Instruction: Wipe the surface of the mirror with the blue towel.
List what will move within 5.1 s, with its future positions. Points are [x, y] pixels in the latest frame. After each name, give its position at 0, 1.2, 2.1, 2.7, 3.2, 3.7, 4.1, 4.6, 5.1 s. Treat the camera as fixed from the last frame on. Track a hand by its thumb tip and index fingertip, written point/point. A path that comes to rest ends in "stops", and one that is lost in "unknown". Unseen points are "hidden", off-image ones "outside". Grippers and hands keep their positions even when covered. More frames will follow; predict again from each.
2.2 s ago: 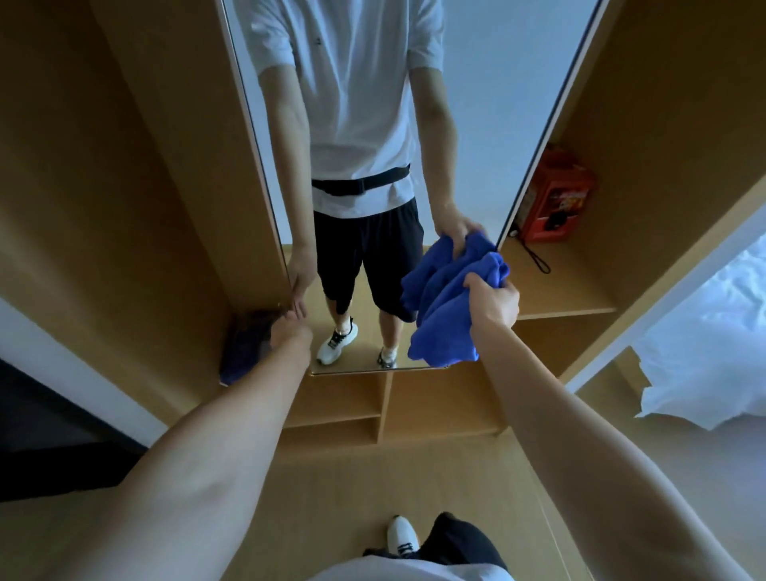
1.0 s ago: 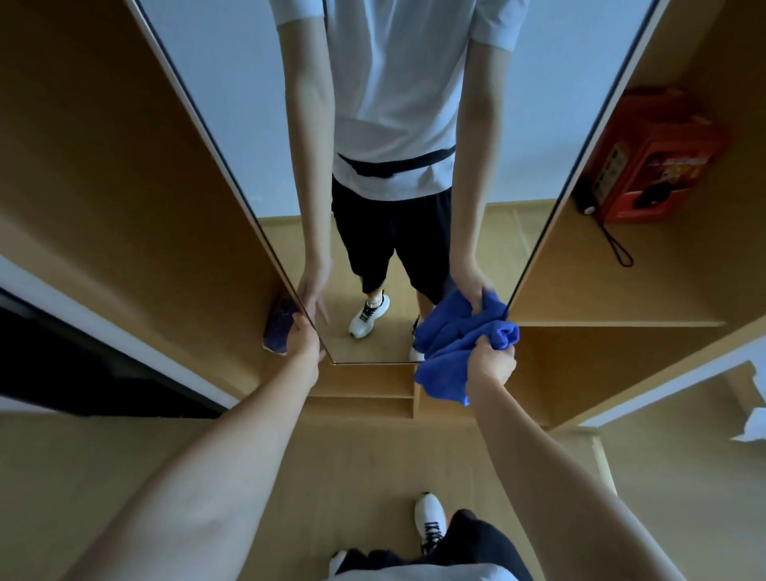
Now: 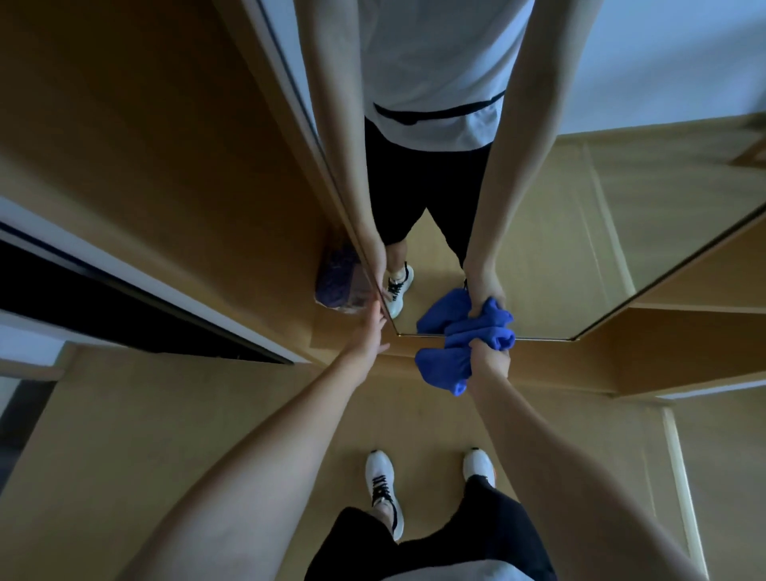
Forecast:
blue towel: [457, 358] [380, 347] [400, 352] [478, 366] [519, 374] [532, 364] [484, 362] [389, 361] [394, 384]
left hand: [378, 290]/[383, 297] [382, 286]/[388, 288] [377, 282]/[376, 277] [370, 280]/[378, 297] [368, 290]/[376, 301] [376, 298]/[382, 303] [378, 301]/[383, 308] [384, 299]/[390, 306] [378, 303]/[378, 307]
right hand: [477, 343]/[479, 342] [392, 331]/[396, 327] [417, 329]/[425, 333] [498, 339]/[503, 340] [543, 345]/[545, 346] [561, 335]/[567, 337] [506, 339]/[508, 343] [403, 340]/[410, 339] [399, 371]/[406, 355]

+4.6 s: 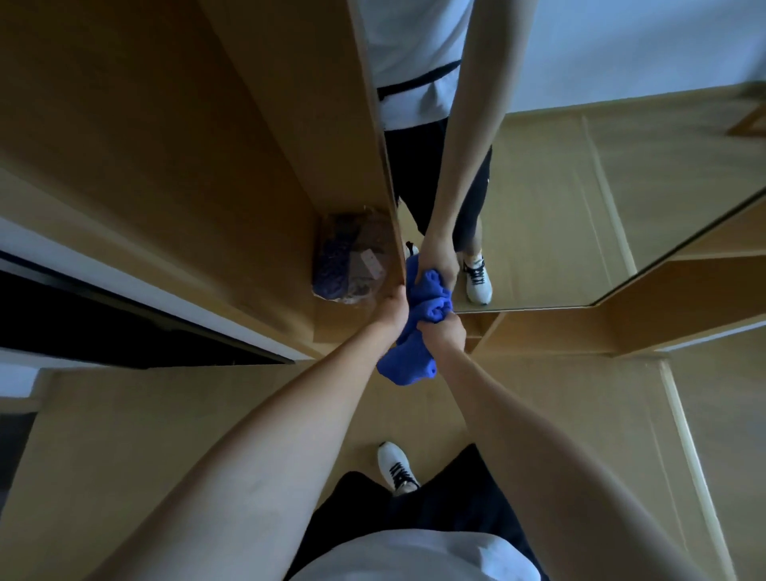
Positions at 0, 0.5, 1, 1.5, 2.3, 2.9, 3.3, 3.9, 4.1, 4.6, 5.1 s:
blue towel: [410, 345] [422, 367] [432, 393] [408, 341] hidden hidden hidden hidden hidden hidden hidden
left hand: [403, 280]/[405, 288] [399, 285]/[395, 290] [358, 290]/[372, 303] [67, 54]/[174, 150] unknown
right hand: [423, 321]/[429, 320] [427, 353]/[431, 336] [416, 337]/[446, 345] [290, 235]/[361, 141] unknown

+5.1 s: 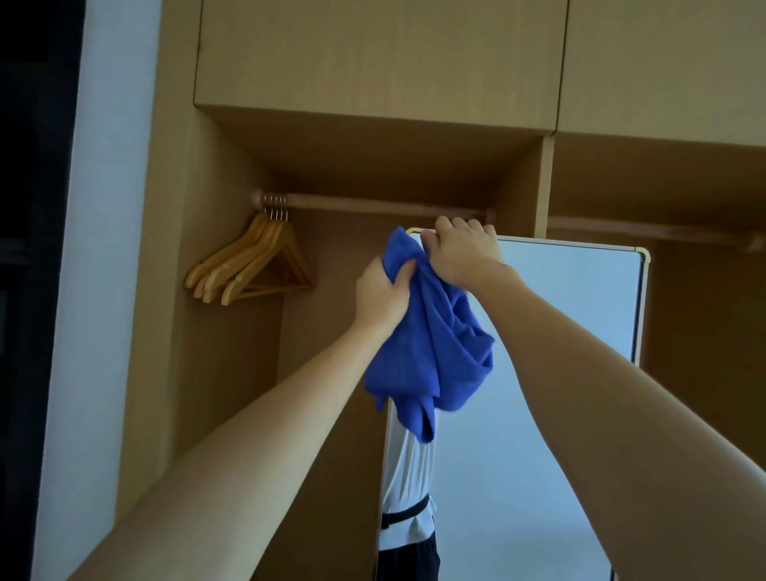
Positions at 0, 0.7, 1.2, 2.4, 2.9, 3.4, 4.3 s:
blue towel: [430, 335] [424, 368] [423, 407] [426, 360] [420, 413] [419, 453] [420, 403]
left hand: [413, 261]/[409, 268] [411, 287]/[413, 308] [401, 327]/[407, 350] [409, 284]/[414, 296] [405, 322]/[409, 344] [402, 374]/[402, 398] [402, 328]/[404, 342]
right hand: [430, 230]/[441, 234] [422, 224]/[441, 230] [401, 229]/[439, 241] [409, 232]/[430, 240] [397, 277]/[401, 280] [390, 304]/[399, 302] [377, 297]/[392, 310]

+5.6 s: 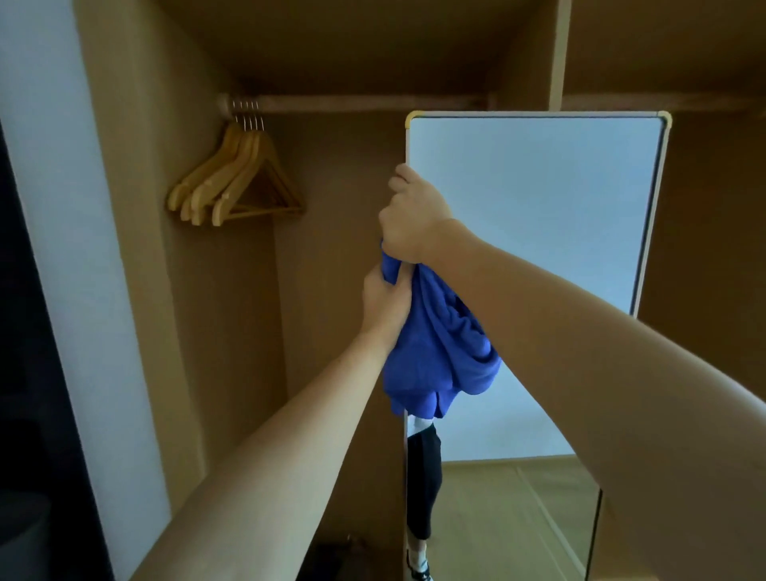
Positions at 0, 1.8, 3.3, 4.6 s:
blue towel: [437, 341] [427, 414] [424, 434] [431, 464]
left hand: [409, 260]/[416, 277] [406, 346]/[410, 352] [410, 353]/[410, 353] [415, 399]/[414, 399]
right hand: [384, 228]/[403, 233] [392, 287]/[400, 289] [386, 326]/[396, 325] [390, 332]/[398, 325]

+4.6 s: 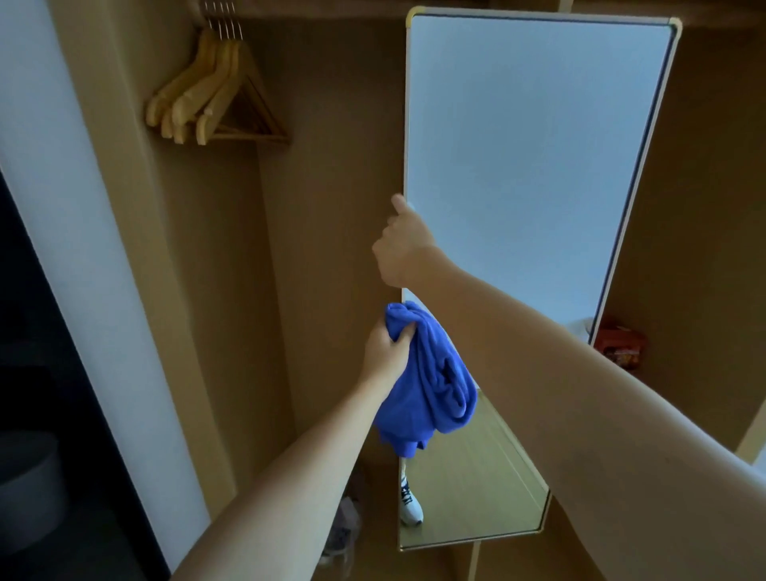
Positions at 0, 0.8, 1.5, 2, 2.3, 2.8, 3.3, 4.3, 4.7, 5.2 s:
blue towel: [425, 380] [422, 361] [423, 375] [417, 412] [425, 405] [421, 414] [416, 453] [416, 456] [411, 458] [416, 466]
left hand: [410, 323]/[409, 323] [410, 294]/[410, 288] [411, 308]/[409, 304] [410, 358]/[414, 365] [408, 354]/[412, 349] [410, 369]/[409, 361] [415, 403]/[415, 400] [412, 405]/[406, 393] [421, 415]/[416, 410] [415, 432]/[408, 424]
right hand: [387, 258]/[394, 253] [382, 273]/[395, 278] [385, 285]/[400, 290] [389, 293]/[400, 300] [391, 301]/[403, 308] [390, 318]/[399, 320] [395, 334]/[404, 338] [388, 370]/[399, 370] [387, 352]/[386, 356] [390, 378]/[394, 377]

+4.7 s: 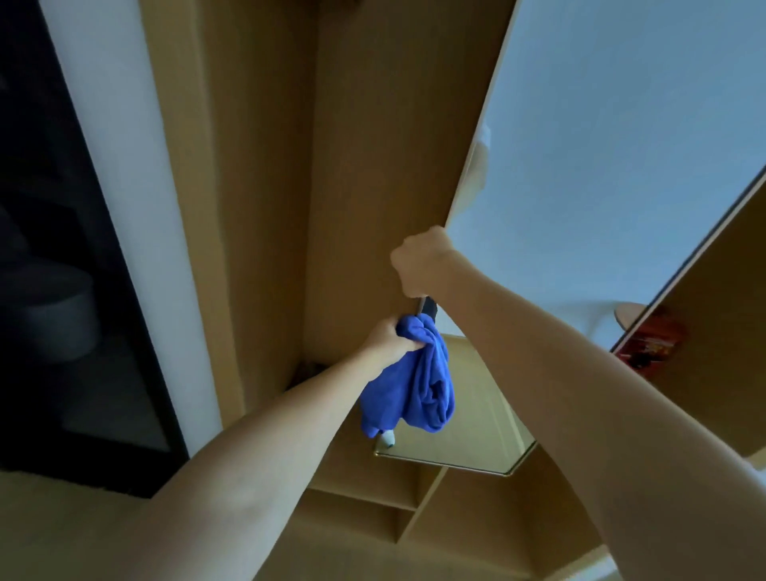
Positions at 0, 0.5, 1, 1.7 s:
left hand: [432, 342]/[429, 336] [420, 357]/[415, 348] stops
right hand: [415, 270]/[412, 274] [410, 298]/[415, 298] [417, 312]/[411, 294] [417, 308]/[410, 296]

